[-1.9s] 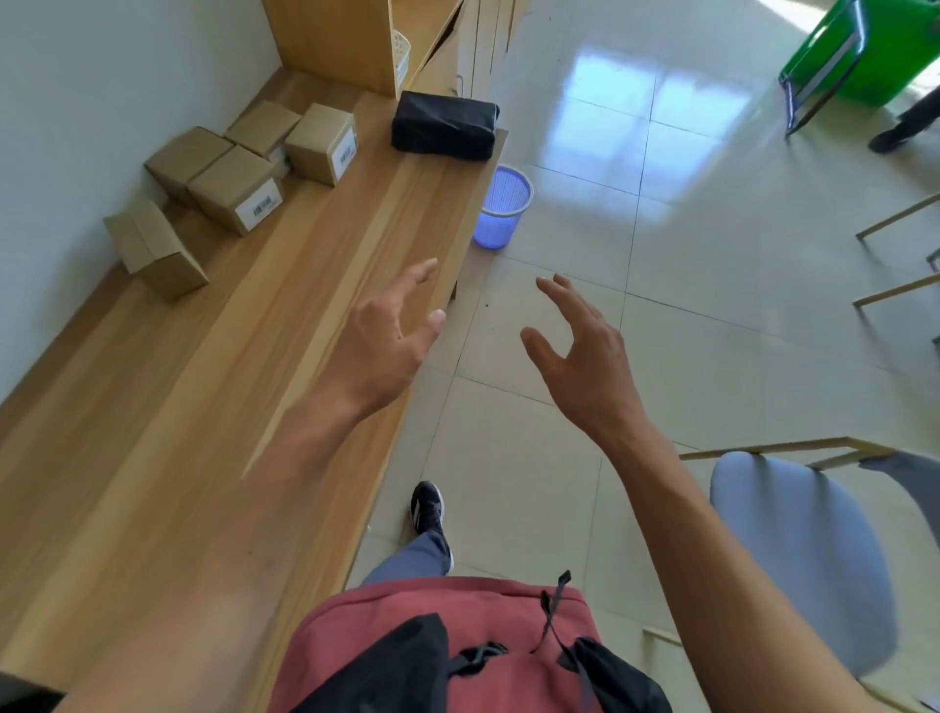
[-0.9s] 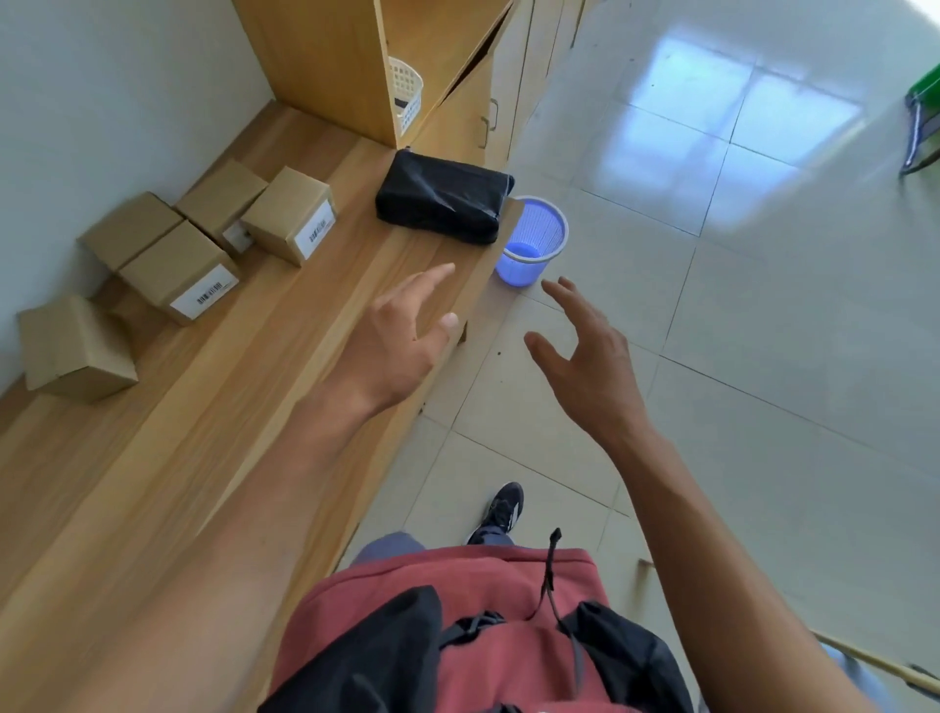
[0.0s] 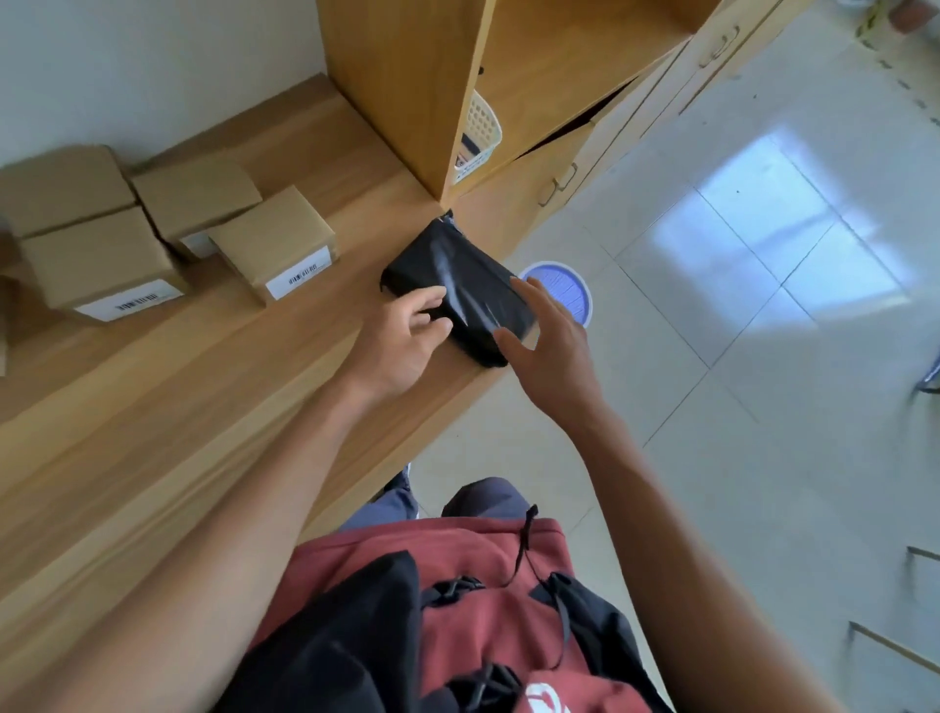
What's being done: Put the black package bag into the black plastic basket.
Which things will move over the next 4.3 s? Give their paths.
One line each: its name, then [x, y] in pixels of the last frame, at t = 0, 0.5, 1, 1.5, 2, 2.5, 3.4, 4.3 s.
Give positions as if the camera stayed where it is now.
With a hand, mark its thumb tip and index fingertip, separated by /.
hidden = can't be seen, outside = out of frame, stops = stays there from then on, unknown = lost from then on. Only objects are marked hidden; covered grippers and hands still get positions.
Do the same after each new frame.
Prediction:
black package bag: [461, 288] [461, 288] [461, 288] [434, 225] [345, 97] [294, 42] [173, 21] [44, 101]
left hand: [443, 320]/[443, 287] [443, 313]/[438, 303] [472, 301]/[439, 300] [456, 249]/[398, 234] [394, 179]/[281, 129] [435, 140]/[303, 132] [212, 177]/[112, 100] [136, 277]/[55, 237]
right hand: [502, 328]/[516, 277] [504, 286]/[499, 249] [492, 281]/[486, 277] [478, 227]/[460, 227] [448, 129]/[410, 66] [448, 93]/[411, 56] [304, 109]/[300, 36] [238, 147]/[180, 59]

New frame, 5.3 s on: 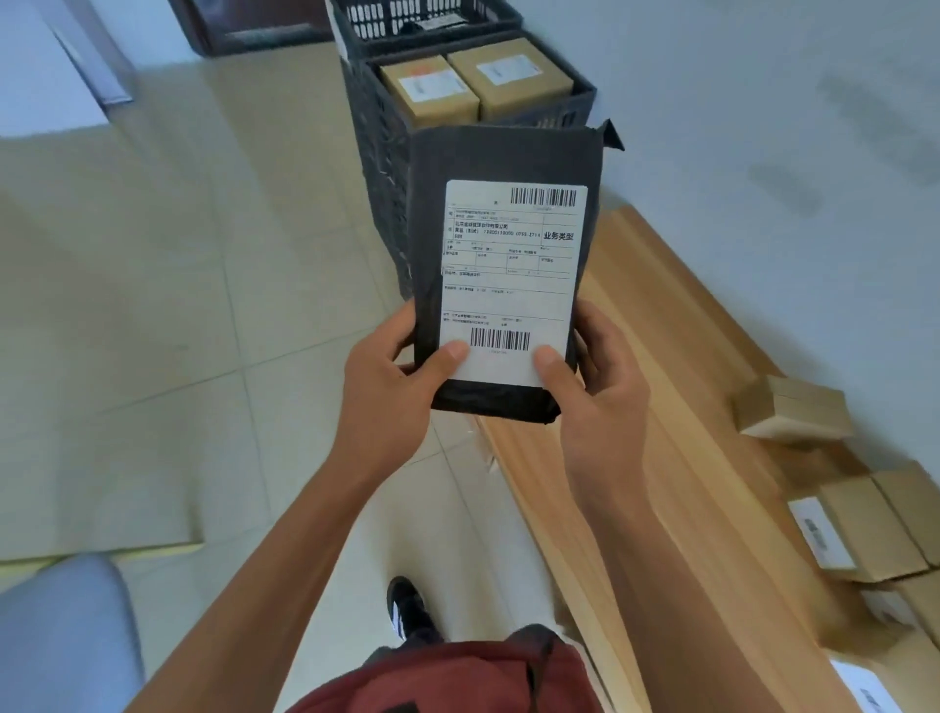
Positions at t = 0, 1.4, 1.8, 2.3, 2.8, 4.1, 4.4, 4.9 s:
black package bag: [502, 272] [241, 17] outside outside outside outside outside outside
left hand: [454, 341]/[454, 292] [225, 60]/[218, 33] [213, 13]/outside outside outside outside outside [365, 4]/[380, 12]
right hand: [543, 350]/[568, 295] [284, 49]/[290, 22] [266, 8]/outside outside outside outside outside outside

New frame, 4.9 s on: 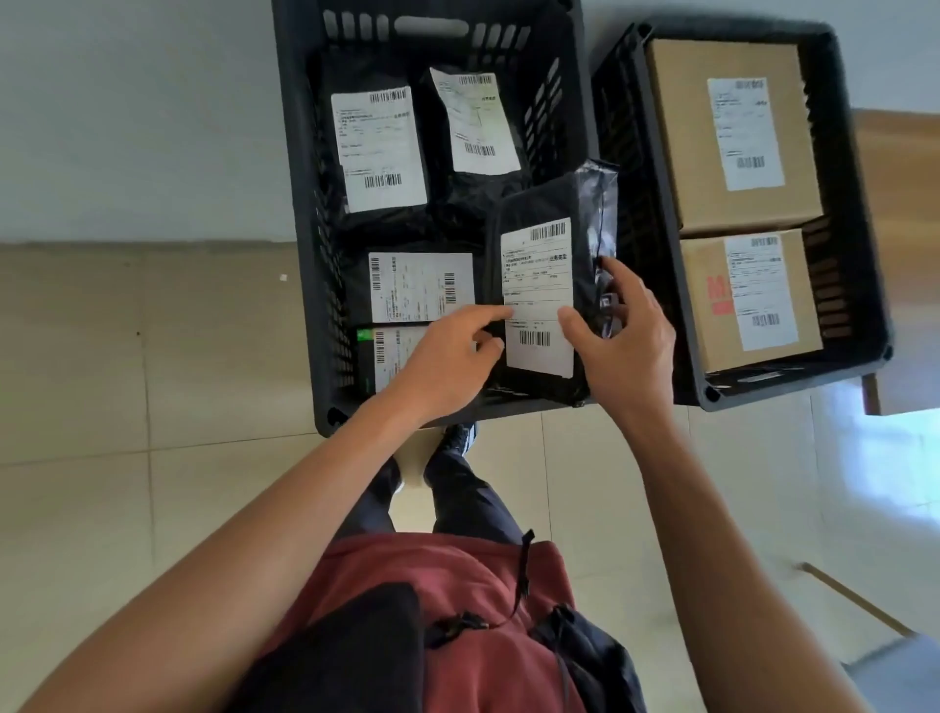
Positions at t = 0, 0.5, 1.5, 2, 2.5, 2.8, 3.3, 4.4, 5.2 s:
black package bag: [549, 284] [528, 290] [529, 289] [533, 288] [536, 281] [528, 290] [525, 295] [518, 303] [518, 302]
left hand: [494, 338]/[508, 305] [500, 346]/[504, 315] [513, 321]/[523, 321] [515, 320]/[518, 325] [511, 316]/[519, 318] [512, 335]/[535, 320] [511, 340]/[535, 328] [513, 343]/[511, 343] [509, 345]/[510, 339]
right hand: [566, 306]/[611, 255] [524, 305]/[566, 250] [520, 309]/[548, 259] [521, 307]/[552, 260] [534, 298]/[551, 270] [529, 308]/[543, 286] [519, 318]/[545, 265] [520, 324]/[538, 280] [524, 325]/[536, 281]

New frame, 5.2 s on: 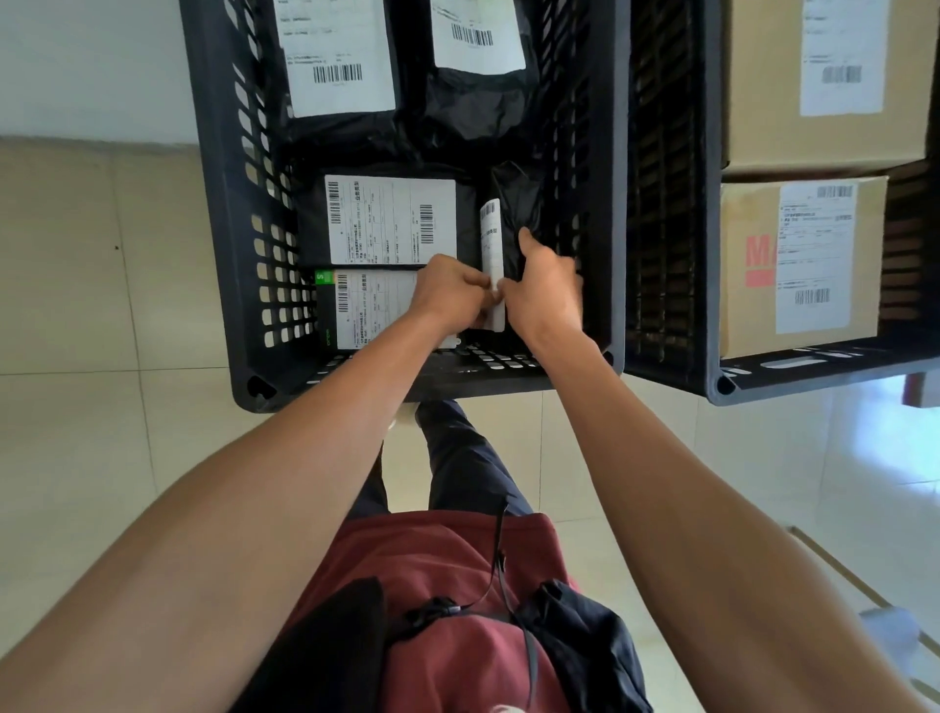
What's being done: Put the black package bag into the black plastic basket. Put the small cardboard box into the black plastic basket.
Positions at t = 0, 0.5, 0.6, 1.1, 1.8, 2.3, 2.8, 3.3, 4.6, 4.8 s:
left hand: [494, 302]/[497, 295] [492, 298]/[492, 284] [482, 292]/[484, 276] [446, 255]/[467, 222] outside outside outside outside outside outside
right hand: [513, 280]/[532, 225] [515, 284]/[534, 229] [520, 283]/[540, 233] [609, 310]/[630, 264] outside outside outside outside outside outside

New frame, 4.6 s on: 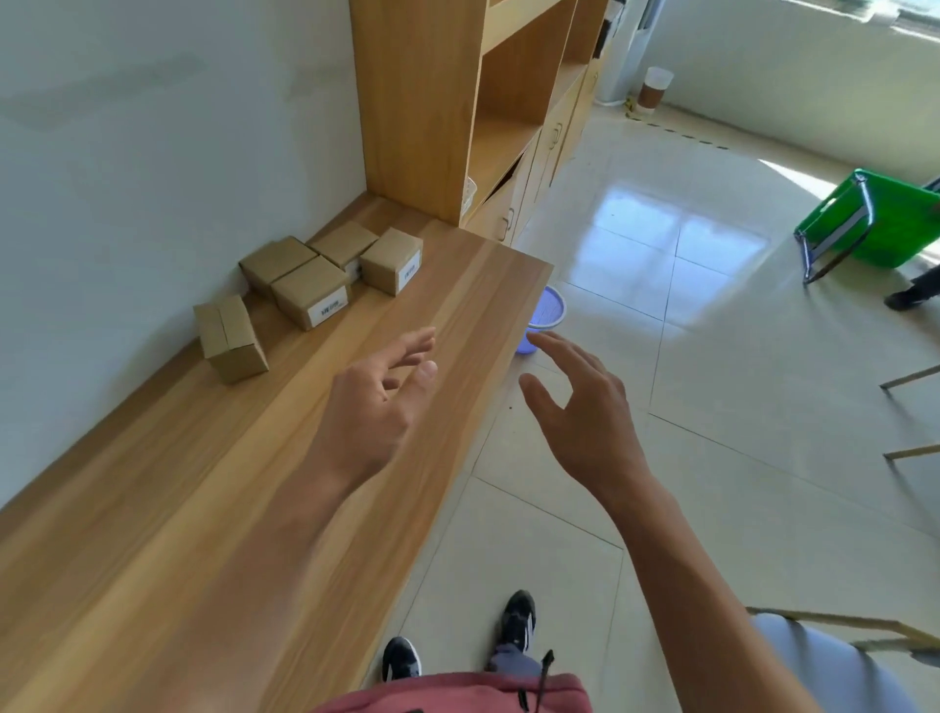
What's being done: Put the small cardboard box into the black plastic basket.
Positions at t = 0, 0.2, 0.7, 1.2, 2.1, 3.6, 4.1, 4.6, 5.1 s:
small cardboard box: [391, 260] [391, 260] [391, 260] [391, 260] [391, 260] [386, 233] [401, 238] [412, 254] [353, 240]
left hand: [428, 362]/[432, 325] [437, 332]/[438, 303] [480, 258]/[469, 241] [426, 237]/[414, 226] [399, 260]/[364, 262] [405, 231]/[363, 228] [409, 233]/[374, 237] [435, 238]/[377, 245] [407, 218]/[343, 256]
right hand: [527, 381]/[529, 336] [518, 347]/[517, 310] [539, 264]/[530, 239] [475, 231]/[462, 215] [430, 243]/[409, 227] [420, 198]/[401, 179] [417, 185]/[408, 174] [405, 198]/[388, 197] [408, 206]/[389, 202]

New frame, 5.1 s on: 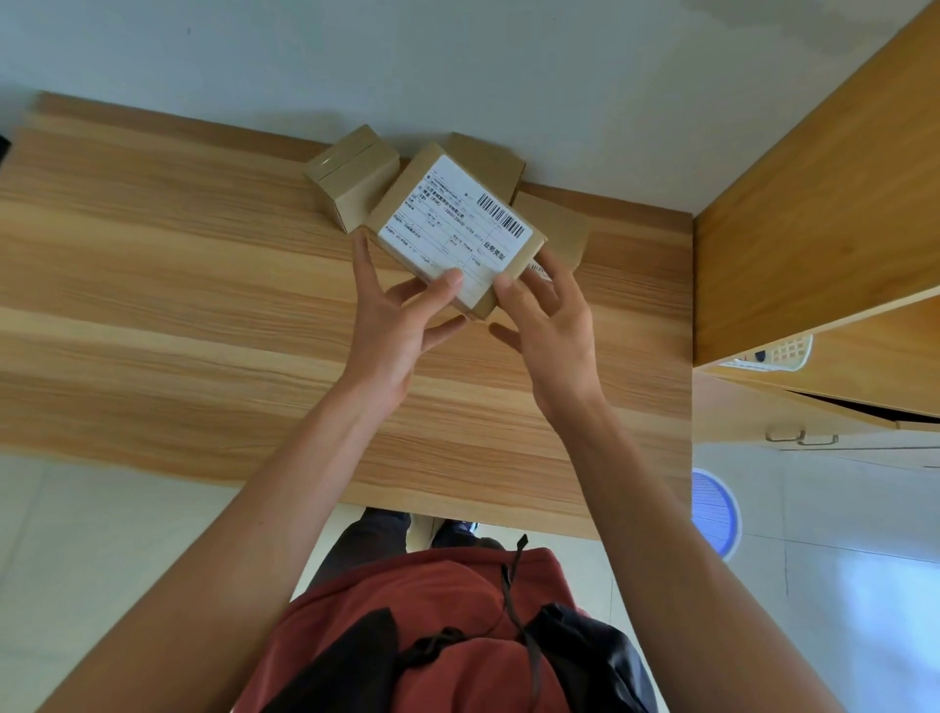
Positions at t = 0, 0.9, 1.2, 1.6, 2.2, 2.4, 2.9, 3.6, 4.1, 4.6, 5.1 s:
small cardboard box: [454, 229] [471, 272] [357, 285] [38, 361] outside outside outside outside outside outside outside
left hand: [469, 283]/[381, 227] [429, 281]/[395, 231] [298, 317]/[258, 278] outside outside outside outside outside outside outside outside
right hand: [496, 275]/[527, 245] [534, 284]/[535, 248] [414, 284]/[413, 246] [65, 364]/[67, 300] outside outside outside outside outside outside outside

